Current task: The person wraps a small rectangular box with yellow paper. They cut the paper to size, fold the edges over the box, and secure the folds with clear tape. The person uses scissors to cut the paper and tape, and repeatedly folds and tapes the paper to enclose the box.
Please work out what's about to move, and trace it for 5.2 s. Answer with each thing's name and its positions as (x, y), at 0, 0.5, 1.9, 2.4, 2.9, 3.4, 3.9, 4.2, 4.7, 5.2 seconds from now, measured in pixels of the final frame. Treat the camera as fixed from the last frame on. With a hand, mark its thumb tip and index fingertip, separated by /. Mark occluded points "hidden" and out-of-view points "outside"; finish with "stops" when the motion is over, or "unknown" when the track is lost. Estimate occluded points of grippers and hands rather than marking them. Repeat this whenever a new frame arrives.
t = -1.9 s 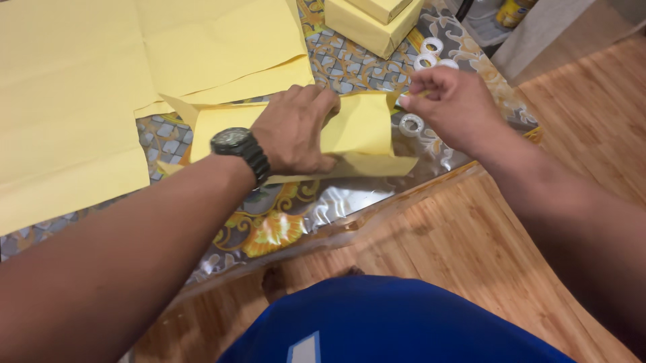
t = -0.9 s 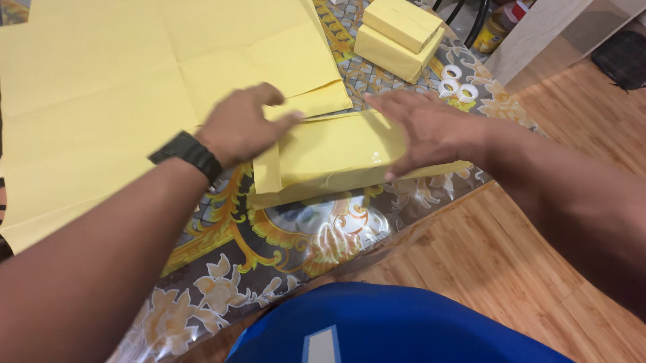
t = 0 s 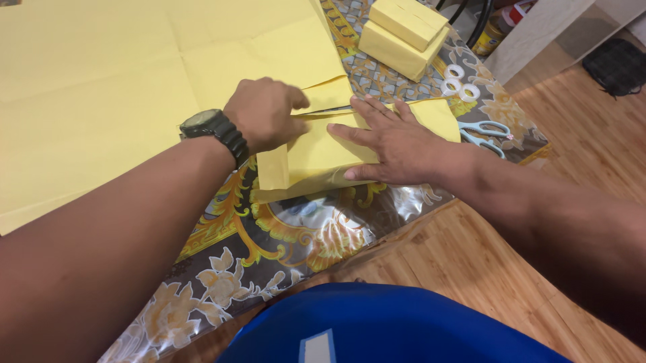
box partly wrapped in yellow paper: (353, 146) (377, 137) (428, 135) (428, 135) (428, 135) (428, 135) (428, 135) (428, 135) (428, 135) (397, 131)
small roll of clear tape: hidden hidden (471, 78) (449, 84) (445, 102) (427, 116) (421, 131) (437, 176) (438, 183) (447, 196)
left hand: (300, 126)/(299, 106) (387, 135)/(380, 113) (450, 73)/(430, 66) (455, 78)/(445, 76) (450, 94)/(436, 68) (420, 92)/(416, 88) (419, 92)/(413, 77) (441, 131)/(443, 110) (443, 121)/(436, 112) (425, 160)/(420, 141)
right hand: (346, 180)/(330, 127) (448, 86)/(461, 64) (483, 87)/(486, 55) (450, 103)/(453, 66) (444, 122)/(447, 84) (436, 135)/(438, 97) (426, 134)/(427, 117) (425, 155)/(414, 157) (442, 160)/(433, 166) (456, 173)/(444, 176)

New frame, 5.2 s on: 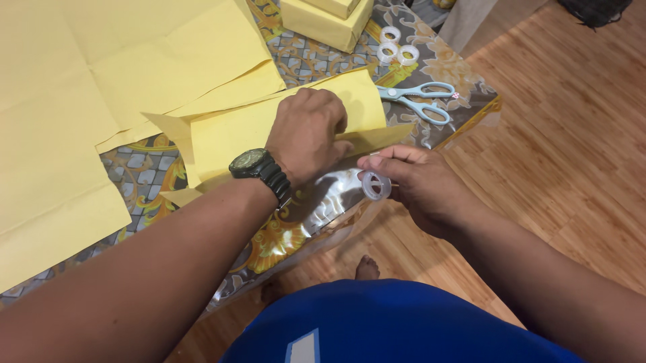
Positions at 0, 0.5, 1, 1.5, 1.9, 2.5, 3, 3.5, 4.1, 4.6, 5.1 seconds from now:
small roll of clear tape: (374, 185) (377, 172) (378, 165) (358, 99) (342, 88) (337, 118) (332, 97) hidden hidden hidden (342, 107)
left hand: (347, 150)/(338, 131) (348, 132)/(341, 129) (351, 131)/(340, 130) (397, 118)/(369, 74) (358, 102)/(358, 85) (353, 129)/(340, 111) (342, 110)/(341, 80) (368, 78)/(369, 53) (365, 102)/(366, 78) (362, 104)/(356, 87) (350, 122)/(352, 98)
right hand: (376, 160)/(368, 164) (371, 150)/(366, 156) (370, 144)/(366, 150) (381, 70)/(366, 70) (369, 69)/(358, 66) (365, 104)/(355, 100) (366, 91)/(368, 88) (387, 84)/(383, 91) (384, 116)/(381, 123) (379, 119)/(377, 127) (378, 141)/(365, 136)

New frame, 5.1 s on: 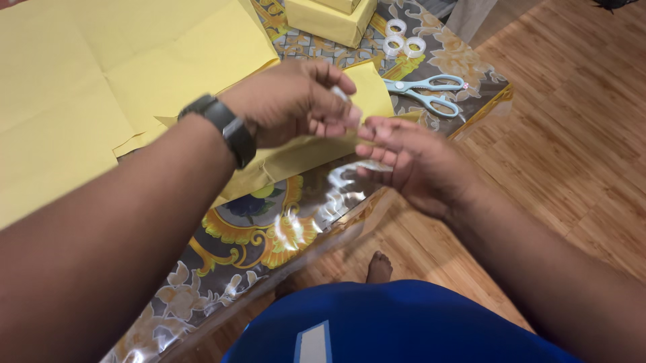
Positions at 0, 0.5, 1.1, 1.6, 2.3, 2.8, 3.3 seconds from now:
small roll of clear tape: (340, 96) (356, 75) (350, 83) (346, 85) (343, 89) (340, 86) (351, 75)
left hand: (349, 110)/(350, 87) (369, 94)/(366, 72) (361, 102)/(359, 82) (354, 103)/(355, 83) (354, 108)/(354, 86) (351, 106)/(350, 83) (364, 96)/(363, 73)
right hand: (378, 128)/(365, 124) (375, 121)/(375, 124) (363, 132)/(357, 132) (359, 130)/(353, 133) (360, 128)/(357, 133) (358, 132)/(357, 134) (363, 128)/(362, 131)

